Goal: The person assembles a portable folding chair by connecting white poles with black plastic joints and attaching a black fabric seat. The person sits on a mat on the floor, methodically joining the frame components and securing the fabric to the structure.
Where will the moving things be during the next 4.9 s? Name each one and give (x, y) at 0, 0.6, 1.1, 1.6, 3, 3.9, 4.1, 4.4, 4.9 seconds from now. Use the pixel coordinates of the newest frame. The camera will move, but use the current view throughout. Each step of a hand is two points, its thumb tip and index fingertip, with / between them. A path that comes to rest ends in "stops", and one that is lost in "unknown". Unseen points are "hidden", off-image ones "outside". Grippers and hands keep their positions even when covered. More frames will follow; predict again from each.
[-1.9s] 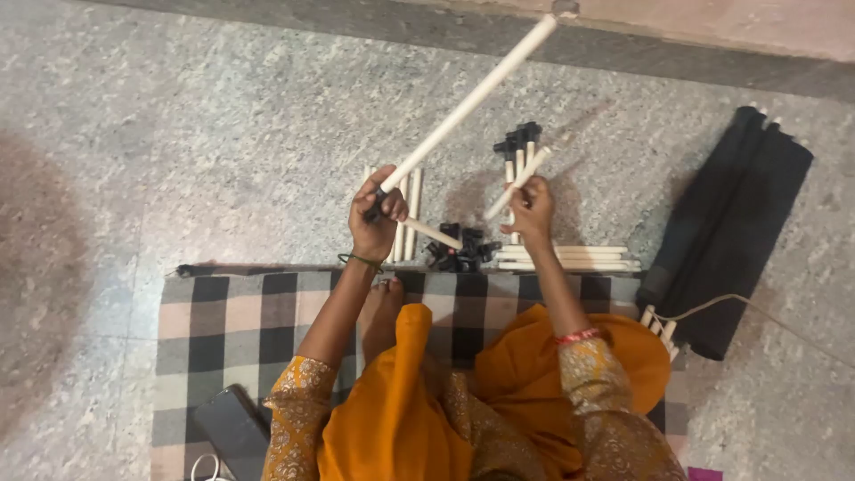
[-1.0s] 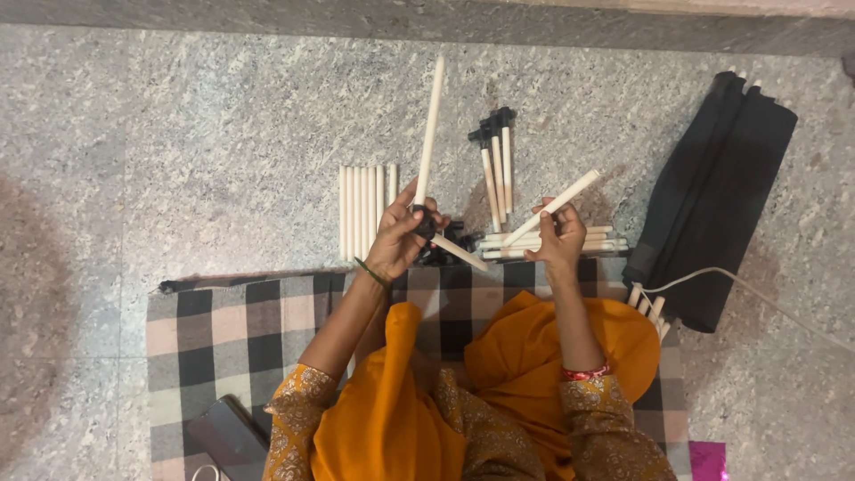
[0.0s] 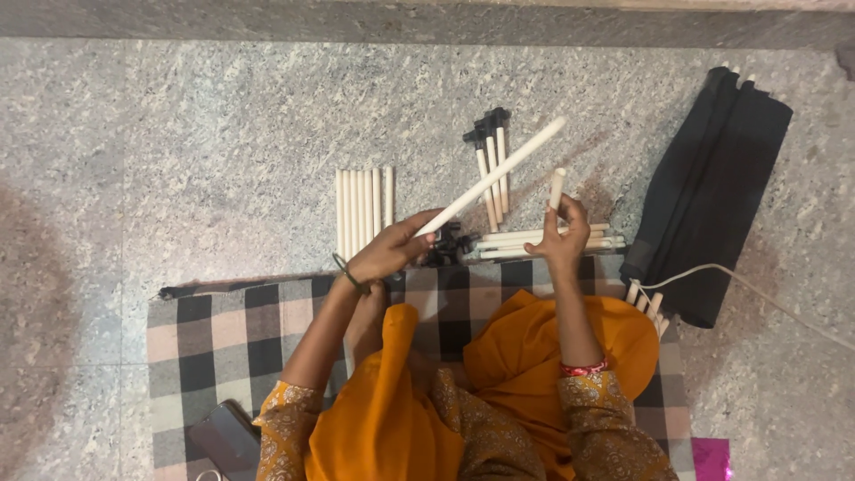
long white pole with black joint and short leg: (484, 184) (430, 161) (403, 154) (411, 163) (407, 158) (445, 183) (458, 195) (461, 202) (469, 210)
short plain white pole: (554, 200) (573, 181) (505, 200) (472, 223) stops
short white pole with black joint: (504, 160) (504, 160) (504, 160) (504, 160) (489, 158) (554, 179) (541, 179) (533, 181) (538, 187)
left hand: (432, 240)/(440, 215) (385, 223)/(397, 212) (362, 222)/(372, 211) (368, 228)/(379, 215) (371, 220)/(380, 210) (390, 238)/(399, 226) (399, 244)/(410, 235) (401, 247)/(413, 237) (408, 252)/(419, 247)
right hand: (545, 209)/(552, 196) (554, 209)/(558, 195) (520, 219)/(523, 204) (460, 232)/(458, 218) (509, 167)/(506, 160) (557, 178)/(550, 166) (544, 180)/(540, 166) (539, 181)/(533, 168) (545, 180)/(552, 153)

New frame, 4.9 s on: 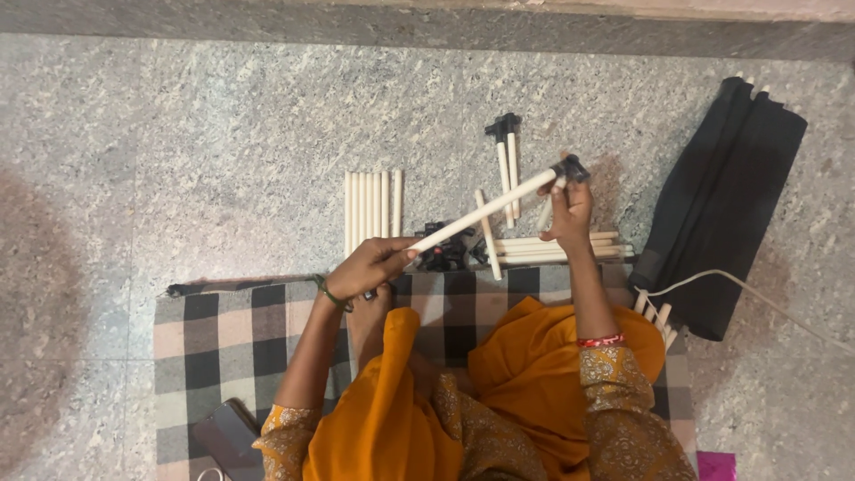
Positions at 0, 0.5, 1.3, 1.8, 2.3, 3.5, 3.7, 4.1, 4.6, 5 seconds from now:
long white pole with black joint and short leg: (477, 215) (485, 221) (499, 203) (444, 126) (411, 125) (418, 143) (420, 145) (421, 145) (411, 145) (414, 144)
short white pole with black joint: (554, 198) (559, 199) (574, 165) (492, 70) (462, 66) (452, 86) stops
long plain white pole: hidden hidden hidden hidden hidden (546, 239) (546, 239) (546, 238) (560, 211) (524, 200)
left hand: (414, 255)/(425, 250) (424, 262)/(433, 250) (441, 256)/(448, 235) (415, 187)/(422, 166) (390, 189)/(398, 171) (402, 205)/(404, 187) (406, 209)/(407, 191) (407, 210)/(409, 192) (400, 210)/(402, 192) (400, 210)/(401, 194)
right hand: (553, 187)/(561, 160) (575, 176)/(574, 152) (598, 145)/(582, 112) (556, 195)/(544, 182) (519, 212)/(520, 202) (553, 244)/(549, 233) (556, 240)/(549, 230) (554, 239)/(549, 235) (560, 220)/(563, 209) (508, 207)/(528, 188)

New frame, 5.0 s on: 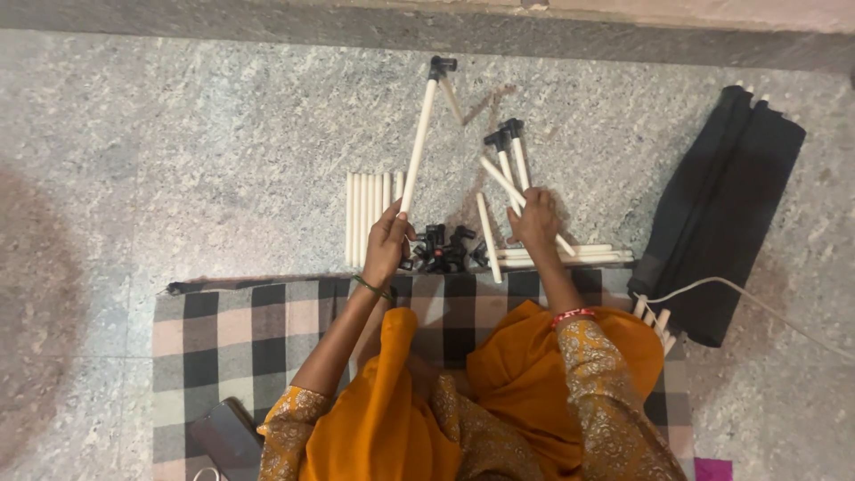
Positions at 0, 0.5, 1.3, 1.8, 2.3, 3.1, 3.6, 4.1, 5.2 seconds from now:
long white pole with black joint and short leg: (417, 151) (363, 150) (359, 175) stops
short white pole with black joint: (450, 95) (431, 101) (428, 117) stops
long plain white pole: (526, 206) (548, 198) (503, 250) (492, 258) (491, 263) (593, 298) (602, 292) (588, 296) (464, 237)
short white pole with black joint: (521, 167) (549, 159) (470, 203) (475, 196) (461, 205) (472, 244) (473, 239) (476, 256) (504, 293)
short white pole with black joint: (508, 175) (538, 167) (467, 229) (469, 233) (458, 239) (446, 254) (462, 266) (454, 258) (386, 248)
left hand: (402, 215)/(404, 199) (343, 194)/(351, 189) (476, 221)/(475, 206) (473, 228)/(480, 217) (470, 234)/(458, 229) (471, 258)/(458, 230) (465, 264)/(463, 250) (471, 269)/(467, 250) (414, 235)/(404, 226)
right hand: (510, 213)/(530, 194) (529, 205)/(531, 193) (484, 254)/(481, 252) (477, 258)/(477, 260) (467, 278)/(479, 254) (540, 299)/(586, 268) (540, 270)/(593, 261) (515, 242)/(514, 222) (524, 244)/(523, 220)

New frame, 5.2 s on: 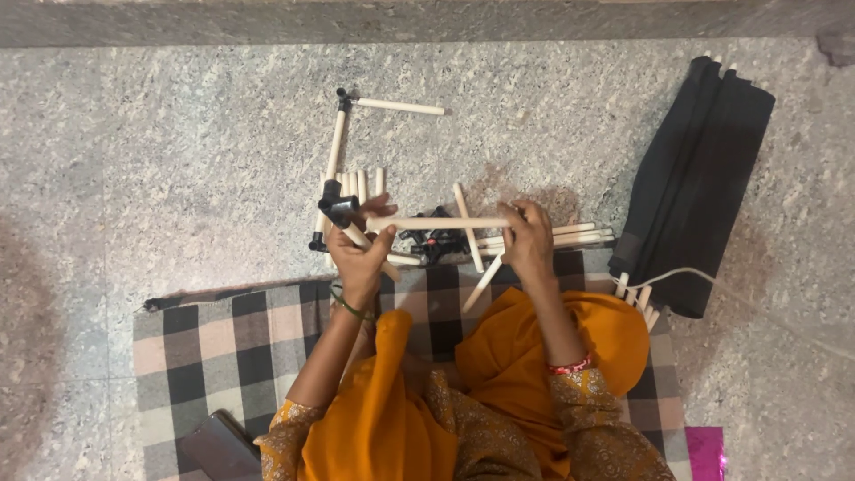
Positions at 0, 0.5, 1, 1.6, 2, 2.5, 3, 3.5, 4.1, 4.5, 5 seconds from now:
long plain white pole: (442, 223) (494, 248) (512, 261) (493, 228) (524, 226) (562, 221) (555, 220) (552, 223) (550, 236) (556, 266) (553, 259)
short white pole with black joint: (488, 277) (555, 246) (565, 242) (544, 212) (599, 213) (630, 230) (622, 207) (616, 201) (581, 191) (582, 206) (583, 202)
short white pole with black joint: (361, 239) (410, 303) (419, 336) (405, 310) (429, 285) (441, 268) (442, 280) (449, 288) (444, 288) (450, 311) (449, 315)
left hand: (390, 225)/(379, 216) (415, 298)/(430, 266) (449, 310)/(456, 283) (443, 278)/(434, 262) (458, 280)/(454, 242) (446, 272)/(454, 272) (458, 287)/(450, 277) (447, 295)/(446, 287) (450, 300)/(449, 295) (490, 351)/(479, 315) (485, 335)/(465, 331)
right hand: (504, 226)/(501, 203) (564, 204)/(570, 175) (584, 202)/(570, 188) (590, 202)/(590, 188) (487, 238)/(481, 238) (532, 224)/(525, 225) (511, 259)/(516, 235) (529, 242)/(515, 244) (630, 200)/(629, 186) (619, 190)/(629, 171) (625, 191)/(638, 173)

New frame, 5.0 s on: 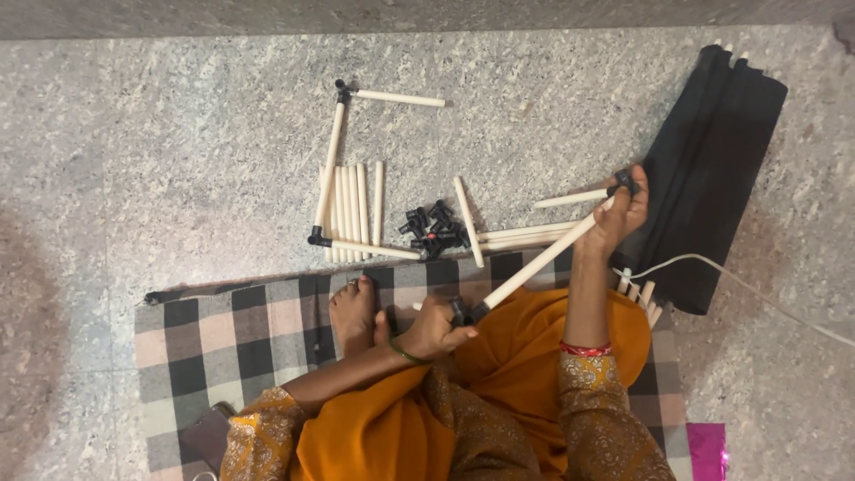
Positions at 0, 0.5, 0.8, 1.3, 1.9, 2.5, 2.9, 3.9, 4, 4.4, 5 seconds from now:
long plain white pole: (546, 255) (537, 258) (529, 257) (520, 193) (469, 129) (485, 111) (433, 137) (444, 137) (441, 136) (449, 130) (471, 117)
short white pole with black joint: (577, 198) (564, 179) (552, 189) (556, 130) (430, 48) (450, 11) (395, 34) (367, 98) (358, 95) (362, 69) (406, 48)
short white pole with black joint: (441, 311) (427, 302) (424, 300) (425, 282) (460, 259) (484, 254) (466, 267) (502, 243) (504, 238) (491, 254) (518, 239)
left hand: (475, 331)/(458, 327) (476, 335)/(456, 322) (470, 321)/(446, 320) (451, 288)/(446, 284) (477, 264)/(478, 258) (467, 224)/(473, 229) (447, 172)/(461, 187) (472, 154)/(477, 160) (472, 154)/(476, 160) (461, 147)/(479, 174) (493, 161)/(505, 160)
right hand: (621, 186)/(635, 168) (612, 178)/(621, 167) (601, 190)/(613, 173) (595, 200)/(590, 174) (459, 253)/(463, 223) (491, 245)/(488, 230) (444, 288)/(476, 233) (493, 237)/(515, 211) (494, 234)/(529, 205) (490, 252)/(515, 221) (519, 247)/(537, 208)

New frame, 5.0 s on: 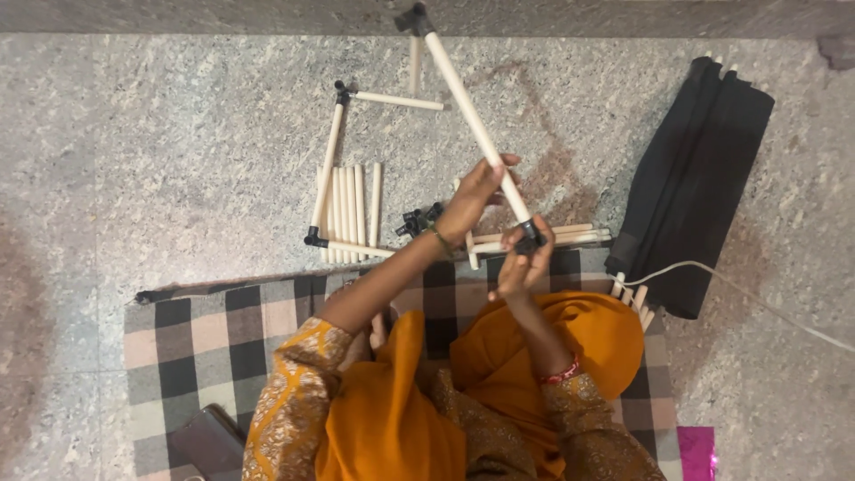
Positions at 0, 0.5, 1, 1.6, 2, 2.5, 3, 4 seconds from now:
long white pole with black joint and short leg: (327, 164) (331, 167) (332, 164) (342, 120) (377, 123) (395, 124) (411, 127) (392, 97)
short white pole with black joint: (394, 100) (397, 104) (403, 108) (392, 60) (415, 66) (426, 70) (435, 69) (494, 22)
long plain white pole: (477, 127) (579, 105) (581, 112) (580, 112) (578, 112) (578, 113) (578, 112) (514, 137)
short white pole with black joint: (415, 59) (556, 33) (563, 59) (562, 60) (560, 59) (561, 59) (564, 59) (568, 68)
short white pole with black joint: (521, 247) (556, 219) (556, 219) (555, 218) (554, 218) (553, 218) (554, 218) (559, 215)
left hand: (498, 170)/(509, 169) (312, 230)/(294, 229) (322, 226)/(322, 230) (354, 213)/(330, 206) (389, 217)/(357, 206) (411, 221)/(372, 202) (423, 225)/(382, 202) (356, 198)/(385, 203)
right hand: (522, 255)/(539, 217) (568, 224)/(589, 205) (567, 210)/(587, 195) (567, 209)/(593, 186) (564, 208)/(590, 186) (565, 207)/(589, 187) (565, 206)/(590, 187) (488, 217)/(486, 196)

